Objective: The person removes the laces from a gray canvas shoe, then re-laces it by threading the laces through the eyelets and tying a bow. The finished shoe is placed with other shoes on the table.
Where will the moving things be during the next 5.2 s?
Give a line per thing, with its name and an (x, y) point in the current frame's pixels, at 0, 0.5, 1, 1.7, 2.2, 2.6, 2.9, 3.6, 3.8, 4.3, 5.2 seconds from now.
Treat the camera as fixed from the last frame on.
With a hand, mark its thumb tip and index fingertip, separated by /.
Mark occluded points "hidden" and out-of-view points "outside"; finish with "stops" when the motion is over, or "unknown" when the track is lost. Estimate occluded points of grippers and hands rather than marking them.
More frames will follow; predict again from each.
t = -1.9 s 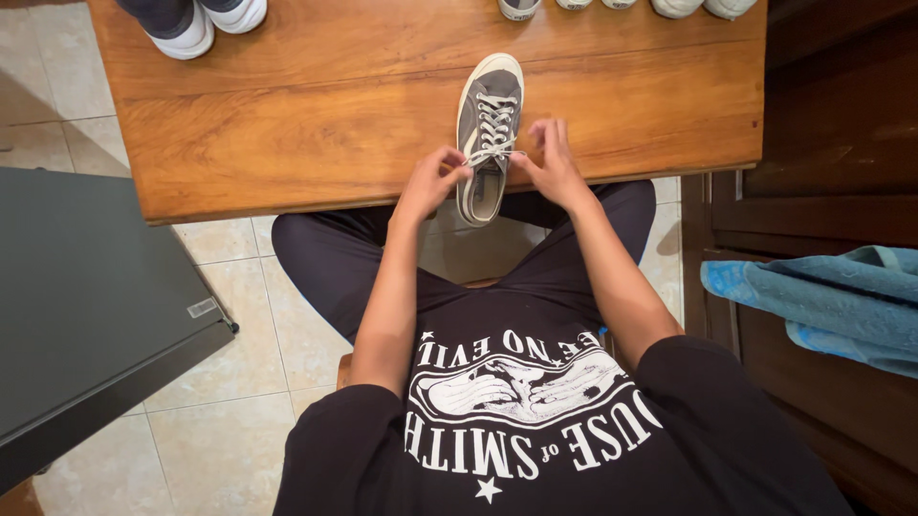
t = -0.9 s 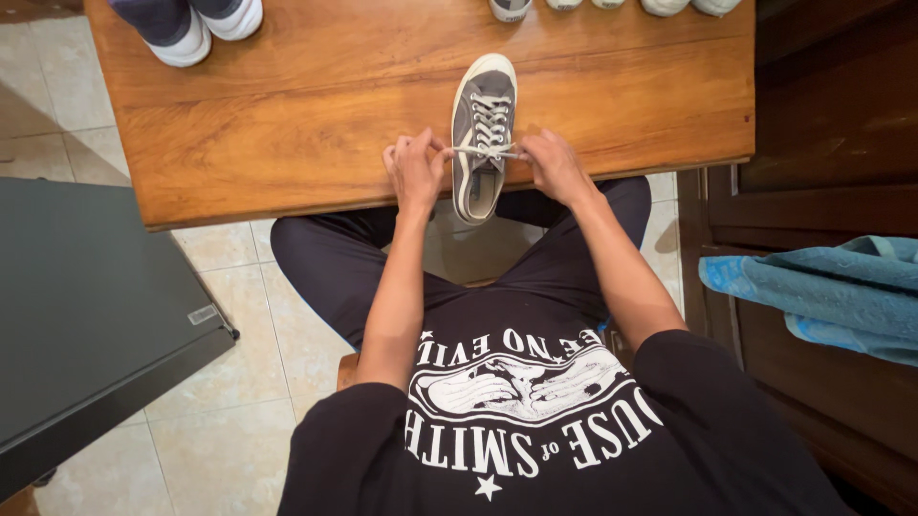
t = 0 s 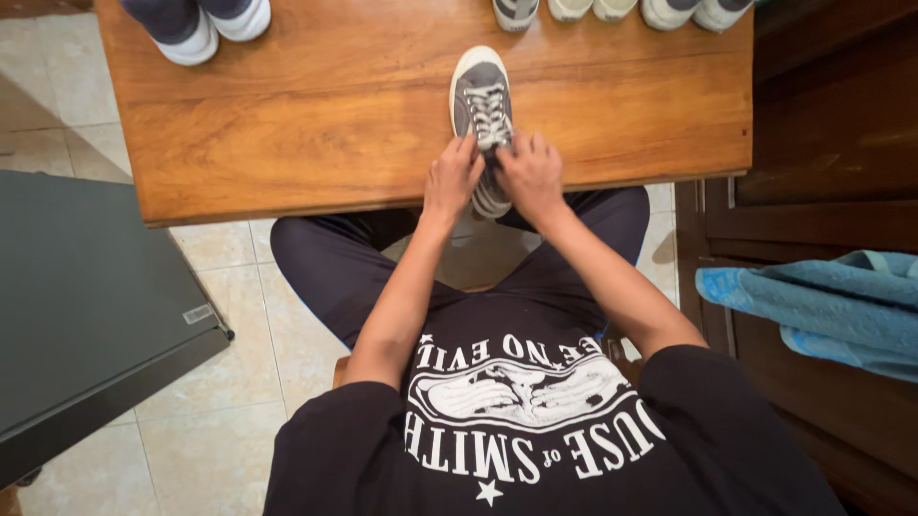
gray canvas shoe: (483, 126) (490, 128) (482, 126) (456, 121) (441, 97) (438, 82) (436, 79) (430, 104) (411, 91) (428, 62) outside
gray canvas shoe: (515, 13) (515, 13) (515, 13) (515, 13) (515, 13) outside (466, 47) (467, 129) (426, 137) (403, 103) outside
left hand: (481, 155)/(473, 149) (473, 155)/(466, 144) (474, 142)/(471, 134) (430, 129)/(436, 121) (414, 126)/(399, 99) (417, 131)/(414, 110) (414, 130)/(412, 109) (461, 201)/(444, 162) (388, 172)/(391, 136) (492, 178)/(422, 127) (395, 21)/outside
right hand: (503, 165)/(500, 153) (494, 160)/(491, 152) (486, 148)/(492, 135) (511, 87)/(522, 75) (496, 65)/(503, 44) (518, 41)/(523, 26) (455, 166)/(460, 147) (518, 120)/(538, 93) (510, 126)/(519, 123) (486, 92)/(495, 63) (424, 15)/outside

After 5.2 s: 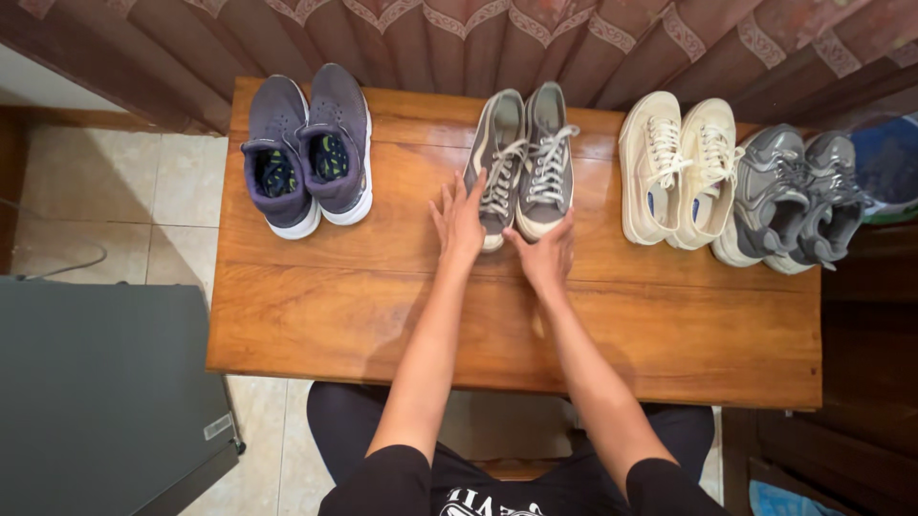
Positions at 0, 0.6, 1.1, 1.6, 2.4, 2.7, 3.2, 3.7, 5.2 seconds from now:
purple sneaker: (280, 158) (284, 141) (293, 153) (382, 240) (361, 188) (410, 149) (423, 135) (452, 157) (452, 157)
purple sneaker: (339, 145) (347, 125) (358, 145) (419, 286) (356, 252) (357, 168) (356, 149) (413, 199) (413, 199)
cream canvas shoe: (651, 168) (651, 168) (651, 168) (651, 168) (651, 168) (651, 168) (651, 168) (656, 194) (578, 266)
cream canvas shoe: (706, 173) (706, 173) (706, 173) (706, 173) (706, 173) (706, 173) (706, 173) (718, 207) (556, 363)
left hand: (474, 226)/(482, 171) (359, 210)/(339, 183) (370, 230)/(344, 204) (337, 358)/(337, 339) (459, 295)/(395, 264) (389, 252)/(371, 216) (420, 224)/(388, 187) (571, 337)/(581, 305) (573, 363)/(533, 334)
right hand: (505, 230)/(576, 207) (430, 285)/(428, 261) (432, 283)/(429, 263) (443, 280)/(449, 239) (419, 225)/(412, 196) (418, 229)/(435, 205) (420, 227)/(433, 198) (637, 270)/(662, 249) (592, 289)/(596, 237)

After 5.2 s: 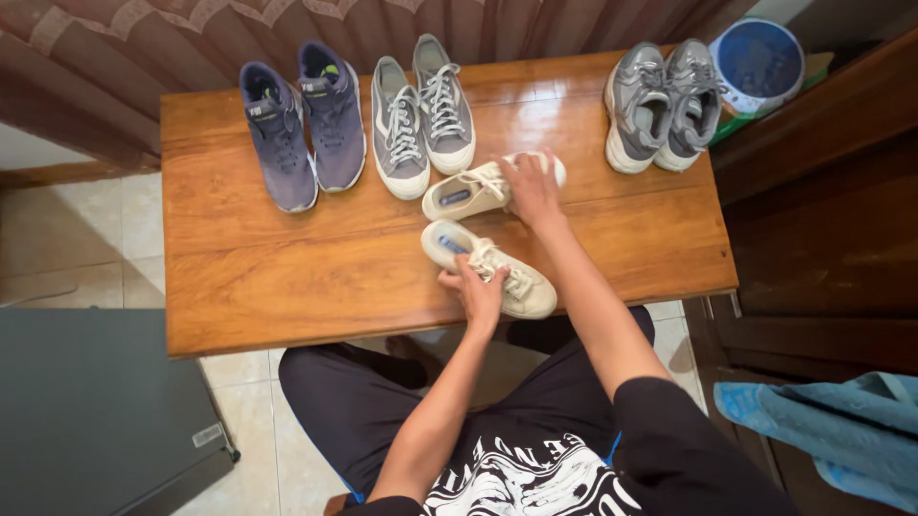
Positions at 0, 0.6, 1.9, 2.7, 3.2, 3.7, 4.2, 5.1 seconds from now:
gray canvas shoe: (443, 106) (443, 106) (473, 134) (476, 165) stops
gray canvas shoe: (397, 129) (397, 129) (421, 125) (510, 140) stops
cream canvas shoe: (491, 186) (583, 166) (586, 127) (586, 127) (586, 127) (586, 127) (637, 98) (654, 50)
cream canvas shoe: (489, 269) (548, 145) (536, 116) (518, 148) stops
gray chunky running shoe: (637, 107) (637, 107) (637, 107) (651, 103) (674, 128) (705, 93) (764, 29) (710, 35)
gray chunky running shoe: (688, 106) (688, 106) (688, 106) (695, 98) (728, 81) (683, 81) (743, 32) (695, 57)
left hand: (507, 269)/(467, 253) (549, 183)/(538, 152) (461, 143)/(467, 131) (634, 185)/(632, 160) (646, 172)/(636, 142) (635, 195)/(619, 153) (608, 169)/(609, 131) (586, 157)/(585, 120)
right hand: (510, 204)/(495, 155) (572, 199)/(598, 181) (532, 168)/(546, 122) (660, 174)/(683, 158) (691, 173)/(694, 150) (642, 147)/(637, 150) (662, 138)/(656, 116) (637, 131)/(654, 120)

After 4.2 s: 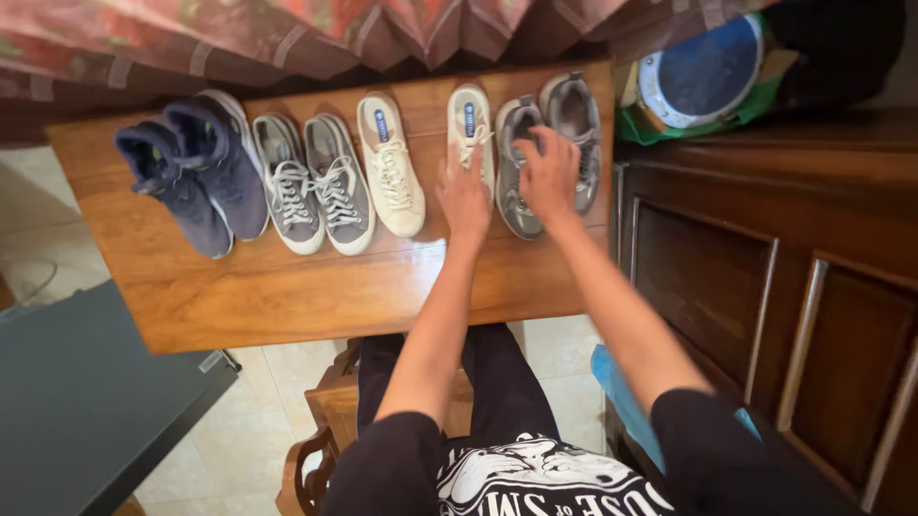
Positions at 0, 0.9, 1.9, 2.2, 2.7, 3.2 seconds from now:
cream canvas shoe: (470, 149) (430, 155) outside stops
gray chunky running shoe: (574, 140) (521, 120) outside stops
gray chunky running shoe: (521, 166) (485, 164) outside stops
left hand: (478, 186)/(477, 145) (452, 170)/(449, 127) (371, 274)/(332, 239) (351, 296)/(309, 257) (327, 295)/(299, 259) unknown
right hand: (530, 167)/(522, 144) (523, 134)/(550, 116) (395, 252)/(390, 217) (367, 282)/(358, 239) (341, 278)/(335, 234) (281, 247)/(257, 207)

